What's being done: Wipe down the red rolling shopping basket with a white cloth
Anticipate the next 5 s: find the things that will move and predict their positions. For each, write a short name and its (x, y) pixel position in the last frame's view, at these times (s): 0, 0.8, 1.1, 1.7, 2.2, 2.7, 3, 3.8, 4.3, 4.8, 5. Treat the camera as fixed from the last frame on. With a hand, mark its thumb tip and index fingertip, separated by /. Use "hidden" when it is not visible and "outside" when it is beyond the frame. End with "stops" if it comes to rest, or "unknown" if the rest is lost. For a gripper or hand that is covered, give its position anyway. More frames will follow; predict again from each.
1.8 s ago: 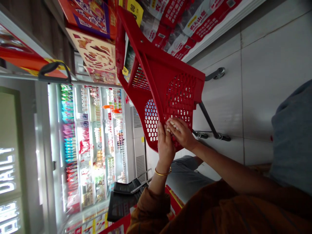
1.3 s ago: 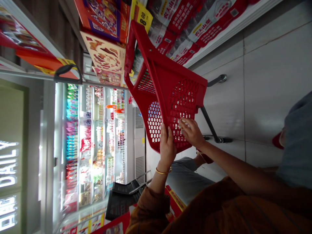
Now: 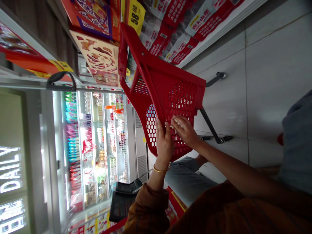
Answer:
red rolling shopping basket: (162, 98) (162, 98) (161, 98) (161, 99) (161, 99) (160, 98) (158, 99) (158, 104) stops
small white cloth: (175, 122) (171, 120) (178, 123) (189, 125) (181, 126) (189, 127) (188, 129) (188, 136) (184, 137) (183, 136) (179, 135)
left hand: (167, 134)/(170, 121) (170, 136)/(177, 129) (171, 136)/(177, 128) (176, 136)/(179, 129) (177, 136)/(178, 130) (177, 136)/(178, 130) (177, 137)/(178, 131) (178, 147)/(179, 140) (179, 154)/(180, 145) (176, 143)/(174, 133) (174, 143)/(174, 133)
right hand: (175, 128)/(170, 119) (173, 127)/(167, 119) (179, 128)/(174, 121) (190, 127)/(185, 120) (181, 132)/(177, 124) (190, 129)/(186, 122) (189, 130)/(185, 123) (189, 138)/(183, 131) (186, 140)/(179, 133) (185, 139)/(179, 131) (181, 138)/(175, 130)

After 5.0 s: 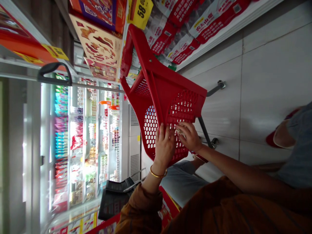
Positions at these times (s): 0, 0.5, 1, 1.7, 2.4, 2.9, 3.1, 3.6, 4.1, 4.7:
red rolling shopping basket: (160, 100) (160, 101) (161, 103) (161, 102) (160, 105) (160, 104) (160, 104) (158, 109) (158, 111) (155, 113)
small white cloth: (178, 131) (177, 129) (185, 132) (175, 128) (184, 130) (170, 125) (171, 127) (176, 130) (161, 130) (179, 132)
left hand: (173, 138)/(173, 129) (173, 138)/(173, 129) (172, 140)/(172, 130) (173, 139)/(173, 131) (171, 140)/(172, 131) (172, 140)/(172, 131) (171, 140)/(171, 131) (169, 142)/(168, 130) (169, 142)/(165, 131) (172, 142)/(168, 131)
right hand: (179, 133)/(175, 125) (178, 134)/(173, 128) (185, 135)/(181, 129) (176, 135)/(171, 127) (184, 134)/(180, 128) (172, 132)/(165, 125) (174, 133)/(167, 127) (178, 135)/(172, 129) (165, 135)/(156, 129) (179, 136)/(173, 131)

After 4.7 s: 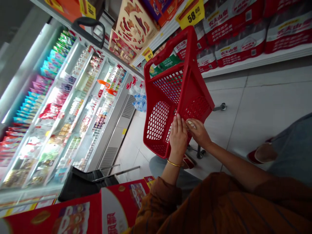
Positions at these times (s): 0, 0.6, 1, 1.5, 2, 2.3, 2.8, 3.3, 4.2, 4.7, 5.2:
red rolling shopping basket: (178, 99) (173, 101) (173, 99) (175, 98) (177, 95) (181, 94) (180, 93) (182, 91) (183, 90) (184, 91) (184, 93)
small white cloth: (190, 124) (184, 109) (189, 114) (191, 117) (196, 121) (191, 113) (188, 118) (194, 121) (195, 124) (193, 118) (190, 121)
left hand: (183, 130)/(183, 119) (185, 122)/(177, 112) (186, 121)/(179, 111) (184, 125)/(178, 114) (187, 130)/(191, 121) (185, 128)/(185, 124) (180, 130)/(182, 128) (180, 130)/(183, 126) (183, 131)/(185, 125) (184, 133)/(184, 127) (185, 138)/(184, 131)
right hand: (189, 128)/(185, 122) (183, 113)/(179, 105) (186, 118)/(184, 109) (190, 121)/(186, 114) (195, 122)/(195, 112) (191, 115)/(191, 106) (187, 122)/(185, 115) (193, 125)/(192, 118) (193, 128)/(192, 120) (193, 122)/(193, 114) (190, 126)/(188, 118)

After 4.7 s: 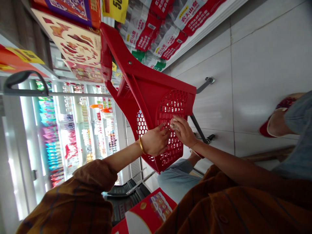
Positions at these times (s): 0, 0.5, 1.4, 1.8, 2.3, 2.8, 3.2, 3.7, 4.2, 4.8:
red rolling shopping basket: (151, 99) (153, 101) (153, 103) (153, 102) (153, 102) (151, 104) (151, 103) (148, 106) (149, 108) (150, 109)
small white cloth: (174, 125) (173, 128) (182, 128) (163, 127) (170, 128) (174, 127) (159, 128) (174, 126) (151, 126) (162, 126)
left hand: (169, 148)/(168, 139) (171, 152)/(170, 142) (170, 155)/(170, 141) (168, 155)/(169, 140) (167, 154)/(168, 142) (166, 152)/(168, 141) (167, 155)/(171, 146) (168, 151)/(171, 144) stops
right hand: (175, 129)/(171, 121) (175, 133)/(169, 127) (182, 132)/(178, 126) (168, 134)/(161, 127) (172, 134)/(166, 128) (176, 133)/(171, 126) (162, 135)/(151, 131) (175, 130)/(167, 126) (159, 132)/(146, 129) (167, 132)/(156, 129)

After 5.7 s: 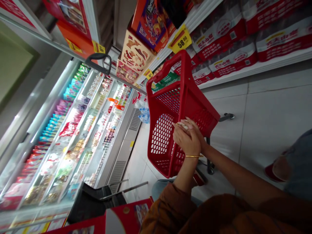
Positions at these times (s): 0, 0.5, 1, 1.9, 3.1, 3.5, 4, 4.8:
red rolling shopping basket: (179, 114) (178, 117) (178, 118) (178, 123) (172, 126) stops
small white cloth: (187, 124) (186, 122) (189, 125) (195, 119) (187, 128) (187, 127) (183, 136) (188, 124)
left hand: (190, 126)/(175, 122) (196, 129)/(179, 124) (198, 138)/(180, 129) (200, 144)/(182, 131) (194, 145)/(181, 133) (193, 144)/(179, 133) (191, 145)/(180, 133) (188, 145)/(178, 134)

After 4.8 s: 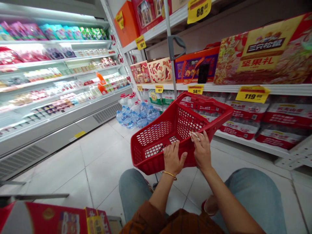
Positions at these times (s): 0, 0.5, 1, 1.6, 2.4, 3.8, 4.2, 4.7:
red rolling shopping basket: (176, 134) (176, 134) (176, 134) (177, 133) (178, 133) (183, 131) (186, 132) (186, 131)
small white cloth: (195, 136) (187, 140) (198, 134) (192, 137) (192, 142) (183, 149) (186, 154) (183, 150)
left hand: (185, 152)/(178, 141) (190, 152)/(183, 139) (191, 154)/(183, 139) (190, 155)/(182, 140) (177, 152)/(184, 139) (175, 152)/(185, 145) (177, 159)/(187, 153) (174, 157)/(177, 151)
right hand: (196, 143)/(191, 134) (187, 148)/(185, 139) (200, 141)/(196, 131) (193, 144)/(189, 135) (191, 146)/(198, 137) (178, 156)/(182, 147) (185, 157)/(188, 149) (180, 156)/(187, 147)

